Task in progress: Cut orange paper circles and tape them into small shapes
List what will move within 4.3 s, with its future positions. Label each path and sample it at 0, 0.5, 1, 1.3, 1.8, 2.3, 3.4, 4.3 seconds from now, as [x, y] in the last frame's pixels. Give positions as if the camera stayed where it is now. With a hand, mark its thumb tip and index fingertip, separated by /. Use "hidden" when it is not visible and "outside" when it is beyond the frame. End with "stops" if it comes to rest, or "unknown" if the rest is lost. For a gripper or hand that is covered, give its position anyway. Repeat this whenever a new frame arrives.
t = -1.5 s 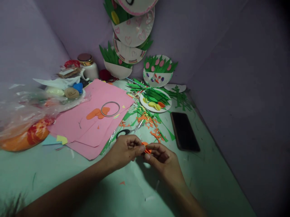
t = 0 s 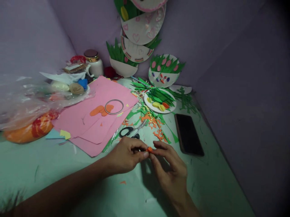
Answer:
black-handled scissors: [135, 131] [137, 131] [134, 134] [143, 148] [145, 155] [144, 154] [129, 140] [131, 138]
small folded orange paper shape: [150, 149] [156, 147] [162, 145] [162, 145] [164, 146] [164, 147] [157, 145] [148, 151]
left hand: [146, 152]/[148, 155] [128, 142]/[134, 136] [135, 134]/[135, 131] [138, 157]/[145, 145] [135, 162]/[146, 147] [134, 160]/[144, 157] [128, 141]/[128, 146] [147, 149]/[144, 152]
right hand: [154, 155]/[151, 153] [159, 152]/[158, 151] [163, 150]/[163, 149] [165, 150]/[164, 148] [165, 152]/[164, 149] [165, 152]/[163, 148] [161, 146]/[161, 143] [153, 152]/[154, 146]

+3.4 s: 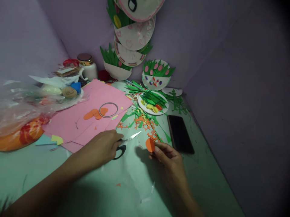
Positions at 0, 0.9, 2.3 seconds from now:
small folded orange paper shape: [150, 145] [142, 152] [153, 142]
left hand: [122, 144]/[123, 149] [141, 150]/[138, 153] [139, 153]/[138, 162]
right hand: [154, 147]/[154, 144] [146, 152]/[148, 147] [154, 144]/[157, 138]

